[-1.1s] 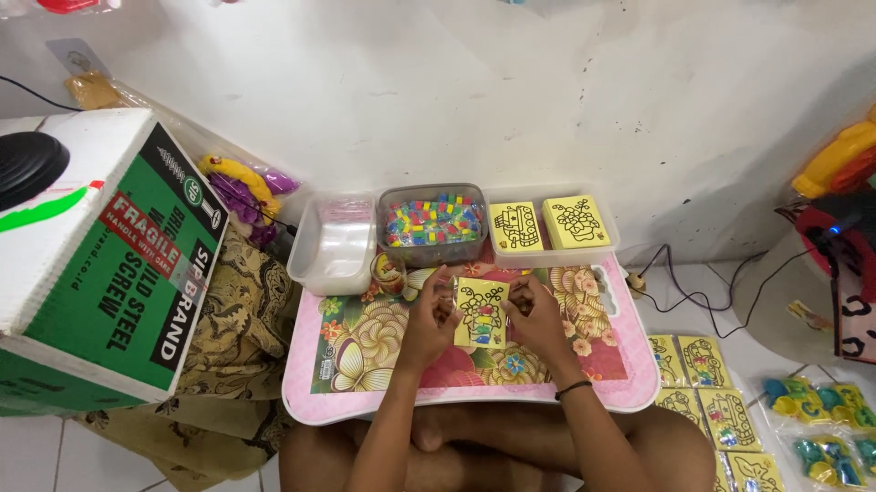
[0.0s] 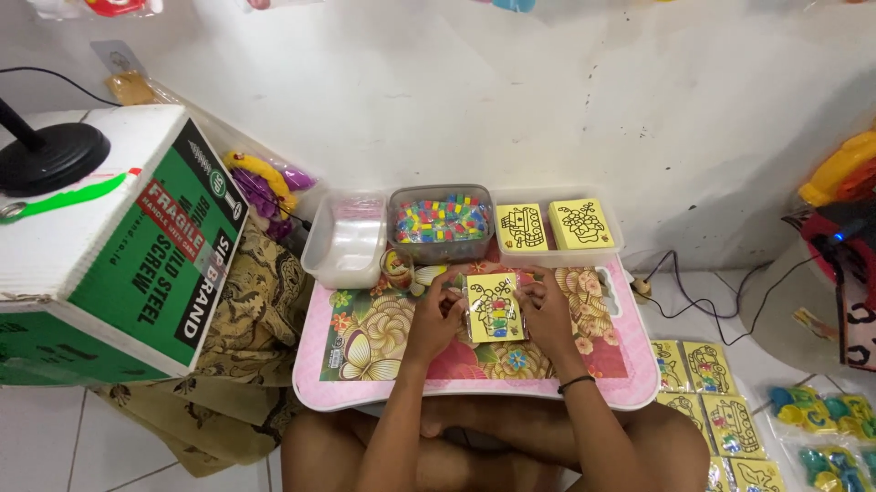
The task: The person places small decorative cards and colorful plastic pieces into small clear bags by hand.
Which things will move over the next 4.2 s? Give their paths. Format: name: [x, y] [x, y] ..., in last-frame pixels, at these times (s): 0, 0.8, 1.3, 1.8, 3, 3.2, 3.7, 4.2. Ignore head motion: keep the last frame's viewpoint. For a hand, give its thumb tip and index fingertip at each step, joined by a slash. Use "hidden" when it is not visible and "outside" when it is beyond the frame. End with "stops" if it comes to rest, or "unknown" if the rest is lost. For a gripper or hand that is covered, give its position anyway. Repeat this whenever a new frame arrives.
left hand: [460, 303]/[457, 272] [462, 302]/[463, 281] [464, 296]/[467, 296] stops
right hand: [518, 289]/[521, 269] [520, 287]/[523, 269] [516, 287]/[522, 268] [511, 288]/[514, 277] [509, 288]/[511, 285] stops

